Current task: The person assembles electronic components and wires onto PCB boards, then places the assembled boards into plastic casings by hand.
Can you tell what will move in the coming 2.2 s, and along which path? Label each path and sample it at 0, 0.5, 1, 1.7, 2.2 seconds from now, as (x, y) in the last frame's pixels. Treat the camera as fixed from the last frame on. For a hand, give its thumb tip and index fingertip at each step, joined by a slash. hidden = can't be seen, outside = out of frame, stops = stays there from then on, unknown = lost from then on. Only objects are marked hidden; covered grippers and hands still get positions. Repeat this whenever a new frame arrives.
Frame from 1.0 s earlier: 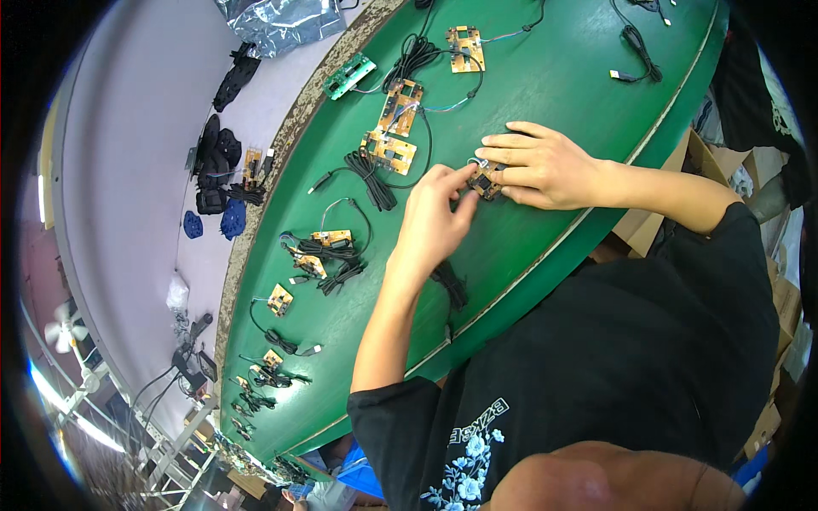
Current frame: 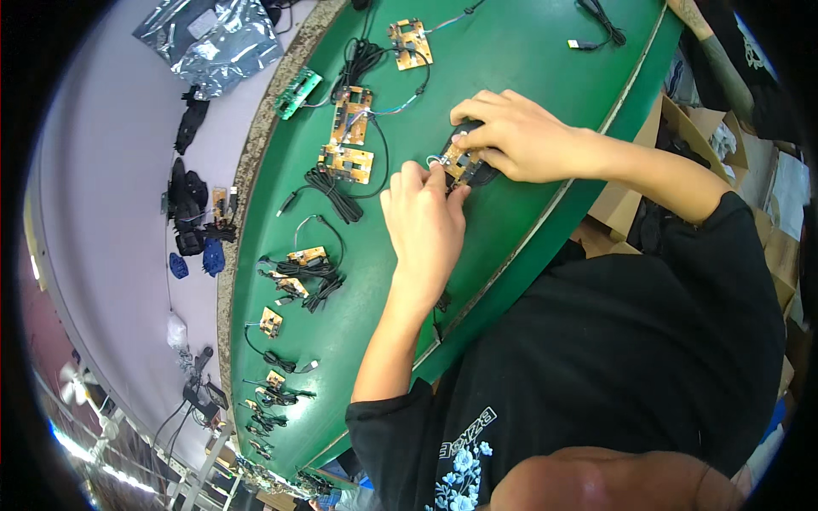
right hand: (484, 153)/(463, 143) (486, 150)/(462, 138) (472, 148)/(467, 139) (487, 149)/(460, 138) (468, 151)/(464, 142)

